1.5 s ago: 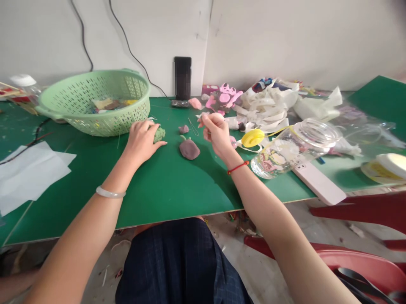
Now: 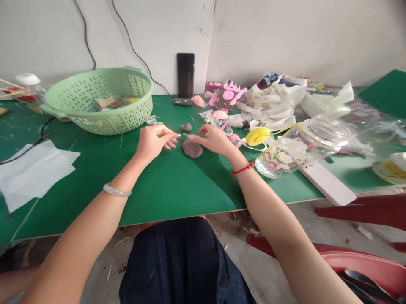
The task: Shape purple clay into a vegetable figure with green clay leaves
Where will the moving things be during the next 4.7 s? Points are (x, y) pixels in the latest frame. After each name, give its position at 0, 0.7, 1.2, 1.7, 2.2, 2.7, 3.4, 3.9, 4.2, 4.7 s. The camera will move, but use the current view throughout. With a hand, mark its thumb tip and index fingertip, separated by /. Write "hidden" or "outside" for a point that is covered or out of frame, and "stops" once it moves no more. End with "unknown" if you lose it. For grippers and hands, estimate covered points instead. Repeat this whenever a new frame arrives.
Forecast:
purple clay vegetable figure: (192, 149) (190, 144) (191, 140) (189, 130) (187, 132) (186, 134) (190, 140) stops
small green clay leaf: (178, 135) (171, 127) (171, 121) (173, 127) (174, 128) stops
left hand: (183, 132)/(175, 138) (177, 123)/(170, 130) (172, 120)/(171, 122) (177, 127)/(170, 129) (179, 129)/(173, 129) (179, 125)/(172, 129) (181, 130)/(175, 130) (184, 131)/(179, 131) (183, 129)/(179, 131) (182, 126)/(177, 129)
right hand: (189, 136)/(199, 137) (183, 148)/(191, 133) (185, 141)/(193, 134) (189, 128)/(192, 126) (188, 132)/(190, 126) (187, 135)/(190, 127) (191, 140)/(190, 131) stops

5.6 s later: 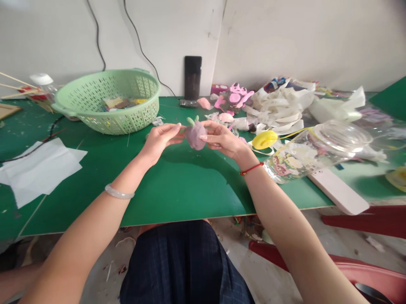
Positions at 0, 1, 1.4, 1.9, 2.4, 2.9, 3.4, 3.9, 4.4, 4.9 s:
left hand: (187, 123)/(185, 128) (187, 125)/(185, 133) (190, 129)/(185, 134) (189, 128)/(183, 135) (188, 124)/(182, 134) (186, 122)/(181, 134) (183, 119)/(180, 133) (188, 125)/(181, 134) (189, 126)/(183, 137) (188, 128)/(182, 137)

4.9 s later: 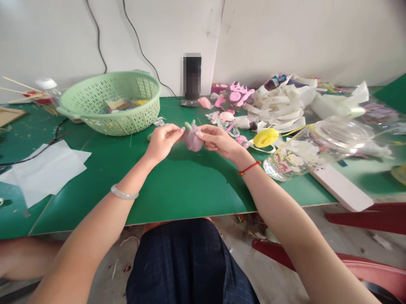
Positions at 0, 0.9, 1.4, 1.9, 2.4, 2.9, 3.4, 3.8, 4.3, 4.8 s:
purple clay vegetable figure: (193, 139) (192, 137) (193, 136) (195, 140) (193, 165) (195, 165) (198, 163) (196, 167) (195, 164) (200, 160)
green clay lump: (150, 137) (150, 137) (150, 137) (150, 137) (150, 137) (150, 137) (150, 137) (150, 137) (162, 133) (168, 132)
left hand: (189, 128)/(183, 137) (188, 126)/(181, 134) (184, 122)/(181, 134) (182, 117)/(184, 132) (204, 163)/(198, 154) (191, 159)/(190, 158) (182, 148)/(189, 155) (175, 145)/(171, 140) (168, 140)/(158, 127) (170, 140)/(165, 128)
right hand: (195, 135)/(197, 134) (195, 132)/(196, 133) (194, 132)/(196, 132) (197, 135)/(199, 136) (197, 162)/(201, 157) (198, 154)/(205, 163) (204, 153)/(212, 164) (203, 154)/(207, 166) (198, 153)/(199, 164) (205, 146)/(211, 158)

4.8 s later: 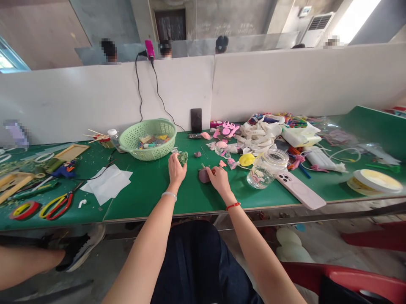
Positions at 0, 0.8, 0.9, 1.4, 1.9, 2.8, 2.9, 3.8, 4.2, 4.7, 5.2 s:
green clay lump: (183, 158) (189, 165) (190, 164) (191, 167) (191, 154) (190, 149) stops
left hand: (183, 162)/(181, 155) (191, 166)/(190, 161) (190, 167)/(191, 162) (192, 163)/(193, 162) (192, 154)/(193, 150) (192, 148)/(193, 146) stops
right hand: (207, 167)/(212, 175) (191, 167)/(191, 165) (192, 167)/(191, 168) (192, 168)/(191, 173) (195, 125)/(202, 122) (191, 127)/(200, 122) (193, 126)/(200, 121) (200, 113)/(203, 124) (202, 115)/(205, 126) (200, 117)/(205, 127) (200, 118)/(205, 128)

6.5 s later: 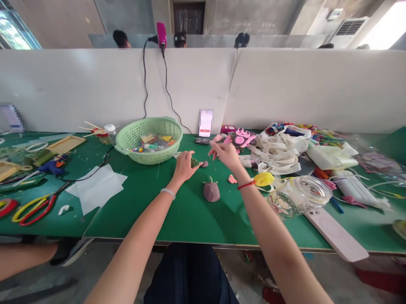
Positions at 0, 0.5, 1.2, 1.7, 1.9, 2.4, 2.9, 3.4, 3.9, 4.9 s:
small green clay piece: hidden hidden hidden (212, 152) (217, 153) (210, 154) (213, 153) (204, 160) (201, 160) (202, 164)
left hand: (200, 163)/(195, 155) (190, 168)/(194, 166) (190, 165)/(193, 163) (196, 166)/(194, 163) (196, 162)/(187, 163) (195, 163)/(194, 162) (193, 162)/(192, 165) (194, 158)/(195, 156) (198, 162)/(198, 156) (201, 164)/(199, 166)
right hand: (208, 138)/(209, 156) (192, 166)/(195, 171) (191, 162)/(201, 171) (207, 152)/(211, 166) (219, 147)/(215, 159) (210, 154)/(207, 153) (213, 150)/(212, 162) (203, 158)/(206, 159) (201, 157)/(200, 159) (202, 158)/(202, 155)

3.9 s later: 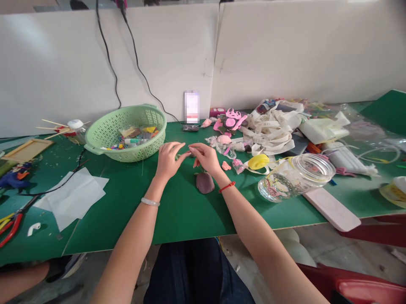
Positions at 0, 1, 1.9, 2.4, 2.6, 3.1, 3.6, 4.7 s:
small green clay piece: (190, 149) (192, 154) (178, 148) (173, 146) (171, 146) (174, 146) hidden (170, 171)
left hand: (187, 153)/(186, 146) (190, 154)/(188, 157) (179, 146)/(180, 148) (173, 144)/(175, 150) (171, 143)/(174, 153) (171, 146)/(174, 146) (160, 142)/(165, 152) (169, 168)/(172, 185)
right hand: (188, 147)/(189, 149) (190, 147)/(191, 144) (202, 142)/(208, 148) (202, 141)/(206, 148) (202, 140)/(208, 150) (179, 153)/(185, 156) (175, 152)/(175, 154) (198, 184)/(191, 175)

